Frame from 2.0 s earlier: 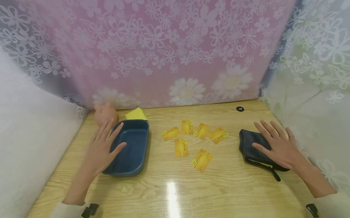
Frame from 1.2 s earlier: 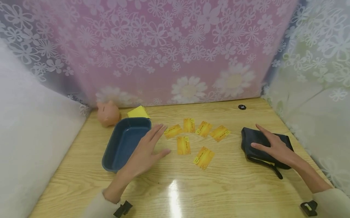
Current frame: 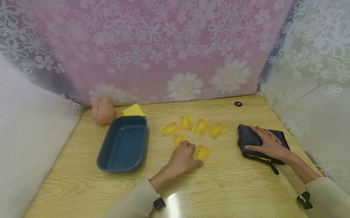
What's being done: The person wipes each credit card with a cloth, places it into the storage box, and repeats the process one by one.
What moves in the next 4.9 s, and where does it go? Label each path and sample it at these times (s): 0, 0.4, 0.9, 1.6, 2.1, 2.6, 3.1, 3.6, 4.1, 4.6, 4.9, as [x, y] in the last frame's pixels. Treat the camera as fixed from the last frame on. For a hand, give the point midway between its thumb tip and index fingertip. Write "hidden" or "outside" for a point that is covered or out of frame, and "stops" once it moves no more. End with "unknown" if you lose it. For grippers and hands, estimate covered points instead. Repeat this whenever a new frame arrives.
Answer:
dark gray and yellow cloth: [259, 144] [259, 144] [260, 145] [258, 147] [254, 143] [245, 139] [225, 139] [205, 144] [202, 140] [210, 135] [217, 134]
yellow credit card: [202, 154] [203, 153] [207, 155] [207, 154] [204, 149] [193, 131] [193, 127] [197, 122] [195, 120] [192, 127] [191, 127]
left hand: [202, 155] [203, 160] [203, 160] [204, 152] [203, 146] [193, 131] [190, 127] [194, 127] [192, 126] [190, 128] [187, 127]
right hand: [251, 136] [251, 137] [251, 138] [250, 139] [250, 132] [241, 125] [222, 125] [200, 130] [199, 128] [208, 122] [215, 120]

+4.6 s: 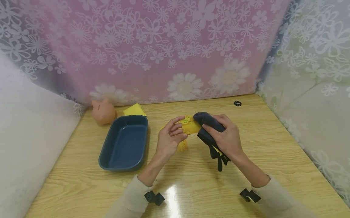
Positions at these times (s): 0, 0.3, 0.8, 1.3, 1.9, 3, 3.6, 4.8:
dark gray and yellow cloth: [211, 133] [217, 132] [218, 131] [201, 133] [192, 139] [216, 134] [217, 135] [196, 139]
yellow credit card: [192, 125] [192, 126] [187, 124] [185, 125] [192, 118] [190, 127] [187, 126] [185, 130]
left hand: [190, 126] [188, 126] [182, 124] [185, 124] [187, 124] [185, 128] [183, 126] [189, 127]
right hand: [209, 120] [215, 119] [218, 117] [199, 121] [189, 128] [216, 120] [217, 122] [195, 128]

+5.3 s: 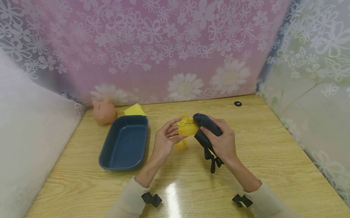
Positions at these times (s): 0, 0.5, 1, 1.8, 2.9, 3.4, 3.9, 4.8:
dark gray and yellow cloth: [207, 134] [217, 131] [218, 132] [218, 131] [206, 137] [191, 143] [192, 143] [207, 136]
left hand: [186, 127] [182, 125] [179, 127] [181, 128] [184, 124] [186, 127] [186, 128] [182, 127]
right hand: [207, 122] [218, 118] [219, 118] [219, 117] [205, 125] [189, 132] [189, 132] [207, 123]

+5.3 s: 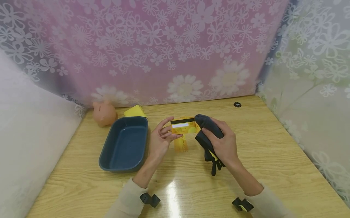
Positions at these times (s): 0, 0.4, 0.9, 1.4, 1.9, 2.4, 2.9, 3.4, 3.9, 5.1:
dark gray and yellow cloth: [208, 136] [196, 142] [187, 146] [195, 141] [206, 139] [215, 137] [199, 141] [189, 143] [196, 140] [232, 134]
yellow credit card: [183, 126] [182, 126] [187, 124] [181, 129] [185, 129] [185, 128] [184, 128] [190, 123] [182, 130] [154, 121]
left hand: [180, 126] [181, 125] [183, 128] [183, 128] [184, 129] [181, 127] [183, 127] [183, 127] [182, 129] [149, 119]
right hand: [208, 124] [195, 130] [185, 134] [194, 129] [206, 125] [216, 123] [198, 129] [188, 130] [195, 127] [233, 122]

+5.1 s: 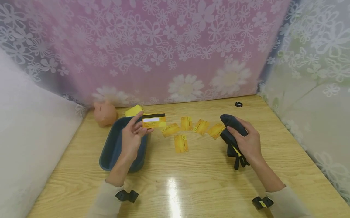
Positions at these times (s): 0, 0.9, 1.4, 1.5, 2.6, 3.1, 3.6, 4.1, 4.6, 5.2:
yellow credit card: [154, 121] [133, 131] [136, 136] [136, 136] stops
left hand: [150, 119] [127, 130] [131, 133] [131, 134] [134, 125] [149, 122] [174, 130] [184, 139] stops
right hand: [234, 122] [238, 123] stops

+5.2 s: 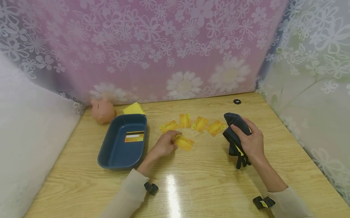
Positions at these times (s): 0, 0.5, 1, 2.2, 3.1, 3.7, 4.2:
dark gray and yellow cloth: [236, 134] [236, 133] [235, 133] [212, 138] [195, 146] [204, 140] [219, 134]
yellow credit card: [184, 143] [182, 145] [183, 145] [188, 131] [189, 126] [187, 131] [188, 130]
left hand: [183, 139] [182, 143] [183, 145] [187, 132] [190, 132] [186, 132] [185, 131]
right hand: [239, 120] [238, 120] [237, 120] [212, 125] [193, 134] [204, 128] [218, 121]

